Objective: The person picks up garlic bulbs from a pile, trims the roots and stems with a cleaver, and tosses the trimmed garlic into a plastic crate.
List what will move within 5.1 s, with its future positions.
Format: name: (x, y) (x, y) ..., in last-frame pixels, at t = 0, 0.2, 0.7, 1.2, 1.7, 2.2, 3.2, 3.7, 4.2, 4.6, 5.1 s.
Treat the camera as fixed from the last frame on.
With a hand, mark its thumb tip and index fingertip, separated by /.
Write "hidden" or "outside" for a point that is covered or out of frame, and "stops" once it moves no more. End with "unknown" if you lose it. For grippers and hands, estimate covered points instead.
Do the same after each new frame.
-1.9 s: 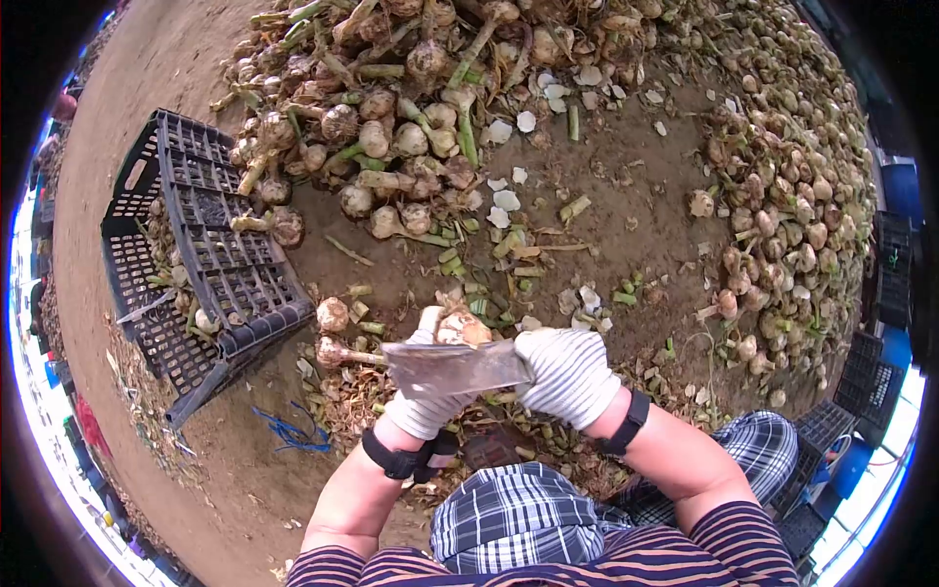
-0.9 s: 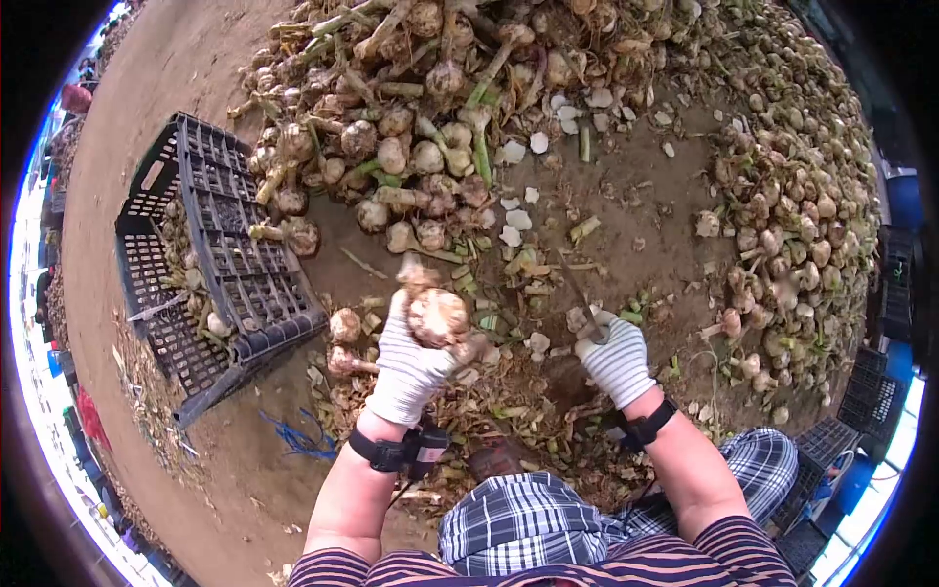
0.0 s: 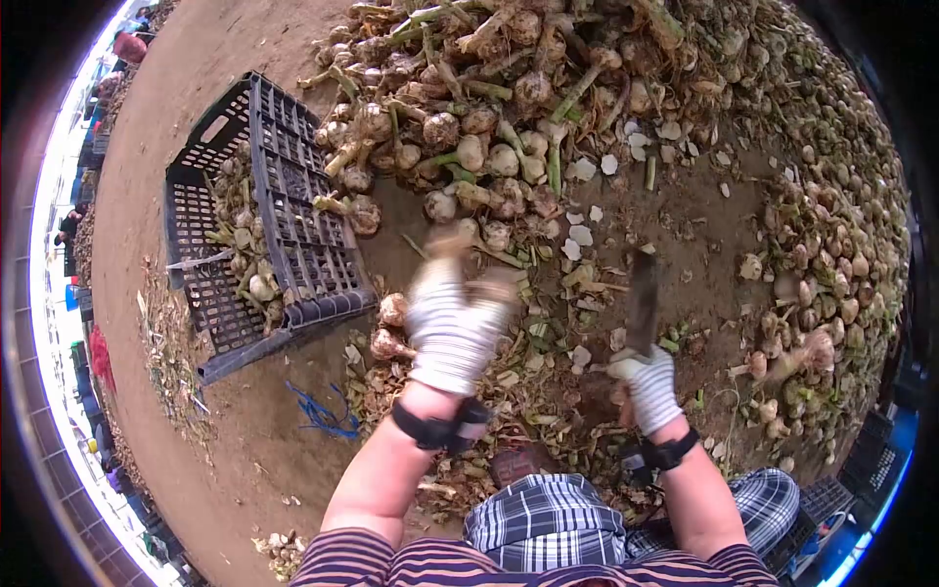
steel cleaver: (643, 304) (641, 305) (538, 349) (526, 373) (621, 314) (548, 315) (583, 330) (518, 369) (640, 347) (589, 289) (661, 325)
pale garlic bulb: (393, 310) (397, 312) (486, 309) (528, 344) (512, 308) (511, 320) hidden hidden hidden hidden hidden
pinkish garlic bulb: (384, 343) (384, 343) (384, 343) (384, 343) (384, 343) (384, 343) (458, 310) (529, 335) (505, 316) (518, 290) hidden
left hand: (512, 280)/(469, 243) (416, 329)/(380, 310) (509, 331)/(480, 283) (555, 380)/(548, 346) (508, 305)/(512, 291) (513, 317)/(511, 329) (471, 325)/(445, 283) (557, 373)/(543, 338) (527, 326)/(503, 286) (521, 292)/(517, 288) (591, 219)/(584, 170)
right hand: (612, 365)/(617, 350) (614, 363)/(622, 353) (590, 368)/(597, 364) (591, 378)/(596, 371) (588, 378)/(592, 367) (565, 377)/(562, 374) (615, 366)/(617, 365) (571, 384)/(581, 377) (628, 356)/(629, 353) (565, 356)/(565, 359) (625, 372)/(632, 358)

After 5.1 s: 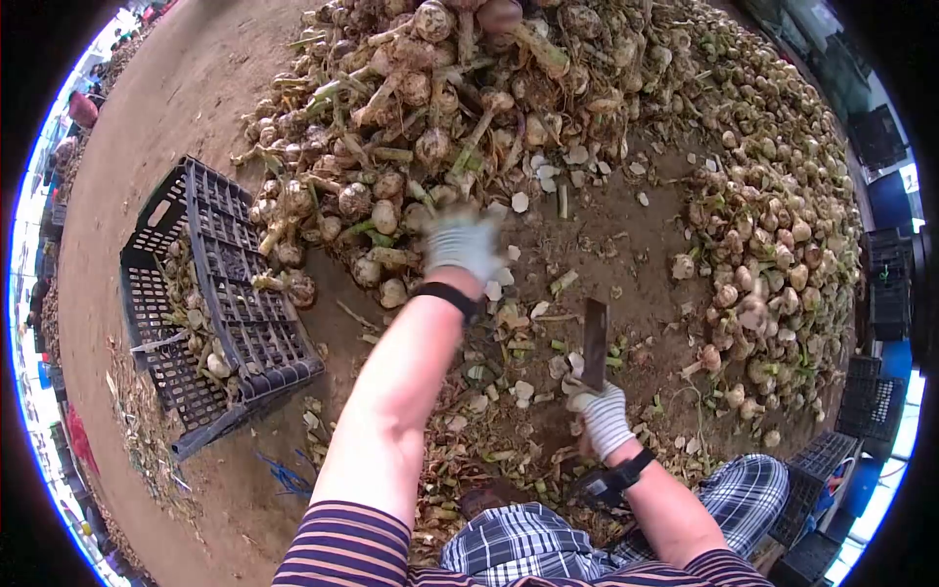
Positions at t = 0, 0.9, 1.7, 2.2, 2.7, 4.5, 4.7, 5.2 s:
steel cleaver: (594, 345) (580, 335) (482, 400) (550, 364) (518, 359) (458, 422) (489, 431) (541, 344)
green-stemmed garlic bulb: hidden hidden (461, 364) (475, 385) (451, 379) hidden hidden hidden
brownish garlic bulb: hidden hidden (386, 363) (386, 363) (386, 363) (459, 388) (471, 398) (415, 345)
left hand: (505, 259)/(492, 213) (379, 316)/(359, 276) (483, 386)/(469, 350) (498, 390)/(470, 354) (466, 380)/(479, 364) (486, 410)/(471, 380) (497, 426)/(481, 393) (447, 371)/(412, 316)
right hand: (566, 396)/(572, 382) (562, 386)/(566, 380) (537, 407)/(544, 401) (582, 386)/(584, 378) (529, 412)/(525, 406) (514, 424)/(519, 412) (529, 428)/(537, 416) (556, 397)/(554, 392)

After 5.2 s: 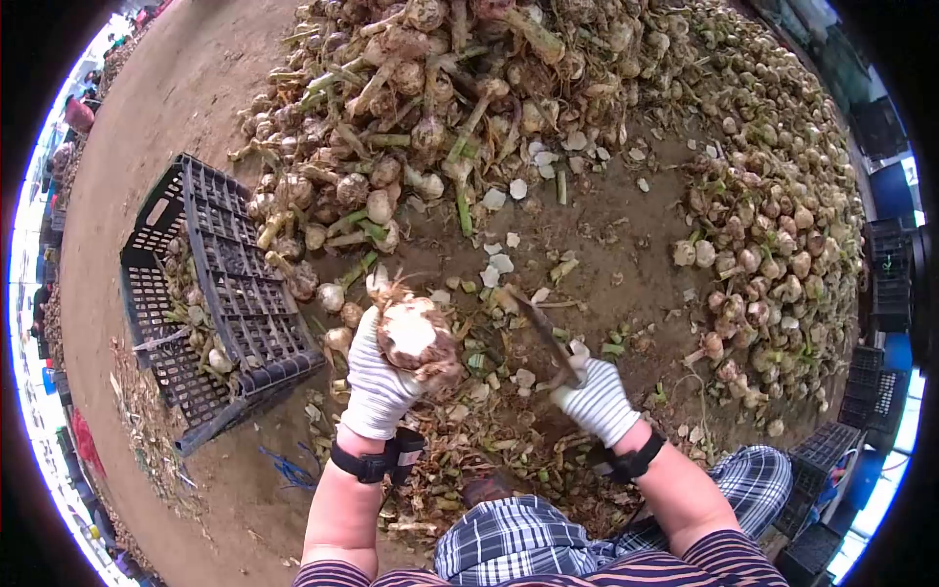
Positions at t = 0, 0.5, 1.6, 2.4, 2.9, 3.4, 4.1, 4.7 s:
steel cleaver: (541, 332) (519, 351) (568, 382) (559, 331) (490, 390) (467, 395) (514, 352) hidden
brownish garlic bulb: (412, 333) (459, 386) (431, 378) hidden hidden hidden hidden hidden
brownish garlic bulb: hidden hidden hidden hidden (455, 349) (474, 365) (439, 372) (534, 314)
left hand: (445, 359)/(409, 305) (471, 382)/(481, 361) (450, 405)/(444, 369) (423, 366)/(413, 334) (475, 379)/(456, 338) (486, 378)/(490, 368) (452, 366)/(450, 343) (523, 356)/(522, 304)
right hand: (557, 385)/(555, 380) (545, 391)/(549, 384) (584, 409)/(585, 402) (567, 366)/(564, 360) (546, 396)/(554, 392) (522, 401)/(525, 392) (541, 398)/(543, 393) (552, 395)/(550, 385)

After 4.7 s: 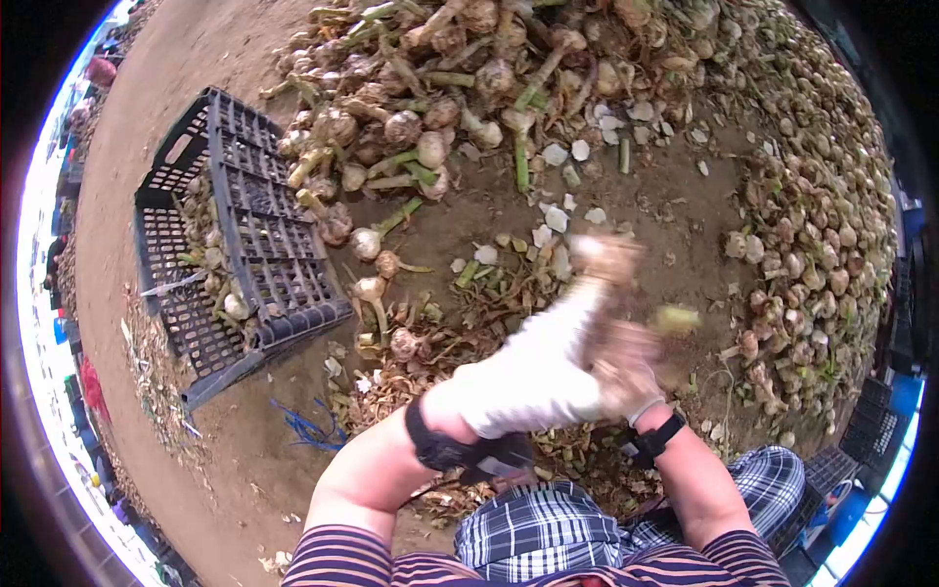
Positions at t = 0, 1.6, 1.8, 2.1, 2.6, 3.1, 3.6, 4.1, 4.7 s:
steel cleaver: hidden (510, 364) (520, 367) (594, 325) (570, 289) (642, 290) (614, 279) (513, 355) (617, 337)
white garlic bulb: (365, 244) (530, 324) (532, 333) (545, 330) (511, 310) hidden hidden hidden hidden
small pale garlic bulb: (370, 289) (370, 289) (370, 289) (370, 289) (370, 289) (370, 289) (384, 329) (464, 318) (497, 331)
left hand: (603, 332)/(600, 272) (538, 341)/(529, 311) (537, 346)/(528, 327) (557, 350)/(530, 301) (477, 297)/(496, 303) (500, 321)/(490, 272) (384, 330)/(352, 305) (478, 336)/(454, 301) (471, 317)/(495, 294)
right hand: (592, 372)/(589, 361) (578, 373)/(584, 367) (576, 378)/(580, 367) (618, 355)/(624, 341) (560, 362)/(561, 362) (608, 345)/(612, 335) (592, 341)/(596, 331) (571, 365)/(582, 362) (607, 353)/(608, 339)

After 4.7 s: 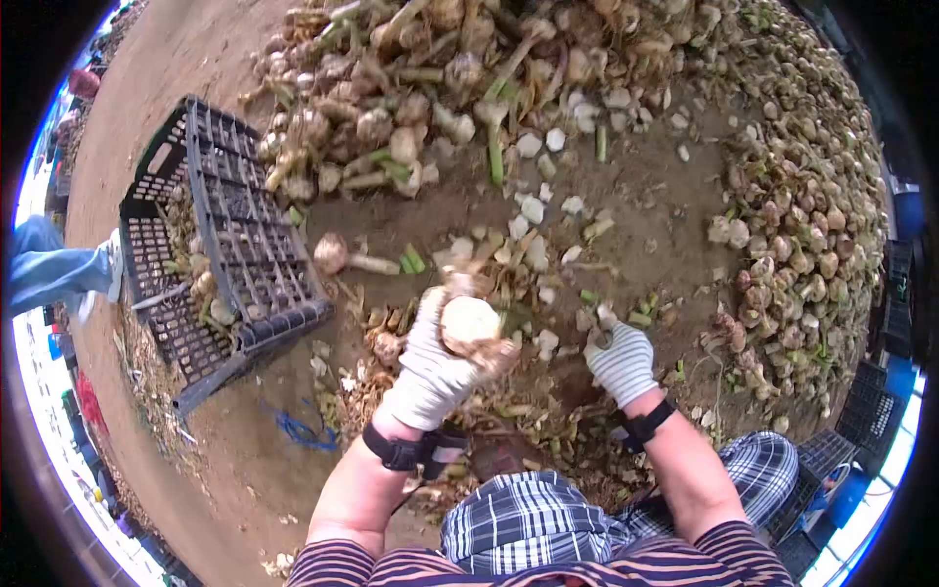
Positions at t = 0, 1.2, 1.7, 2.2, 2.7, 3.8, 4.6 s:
steel cleaver: (599, 326) (594, 292) (523, 336) (480, 364) (557, 325) hidden (590, 267)
large garlic bulb: (330, 254) (317, 254) (494, 310) (487, 323) (480, 385) (566, 230) hidden
small pinkish garlic bulb: (387, 346) (387, 346) (387, 346) (387, 346) (387, 346) hidden (449, 359)
left hand: (443, 311)/(466, 287) (355, 258)/(306, 260) (497, 360)/(481, 296) (470, 316)/(503, 318) (506, 394)/(509, 357) (598, 300)/(600, 265) (437, 356)/(472, 331)
right hand: (589, 342)/(590, 328) (577, 351)/(583, 336) (576, 355)/(587, 343) (548, 376)/(556, 365) (593, 350)/(600, 343) (520, 394)/(519, 392) (577, 331)/(580, 323)

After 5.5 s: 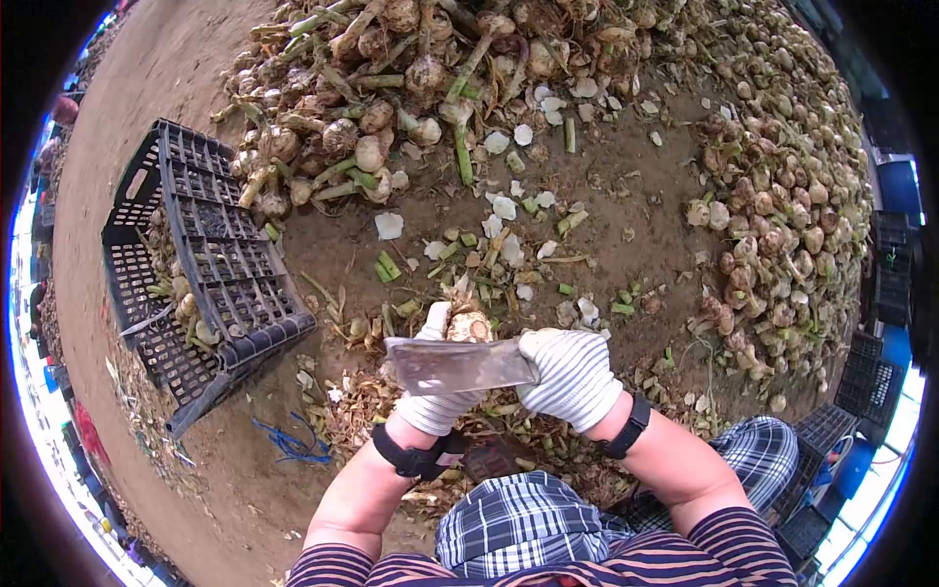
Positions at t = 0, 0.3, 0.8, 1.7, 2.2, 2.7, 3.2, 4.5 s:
steel cleaver: (462, 365) (576, 327) (518, 315) (649, 254) (622, 250) stops
small pinkish garlic bulb: (468, 327) (450, 317) (456, 333) hidden hidden hidden hidden hidden
left hand: (476, 333)/(487, 318) (492, 331)/(442, 284) (468, 329)/(481, 299) (514, 271)/(512, 221) (370, 123)/(310, 98) (363, 249)/(333, 203) (405, 259)/(384, 208) (452, 272)/(454, 229)
right hand: (527, 367)/(531, 357) (579, 343)/(578, 324) (537, 368)/(535, 362) (627, 304)/(630, 297) (597, 298)/(603, 290) stops

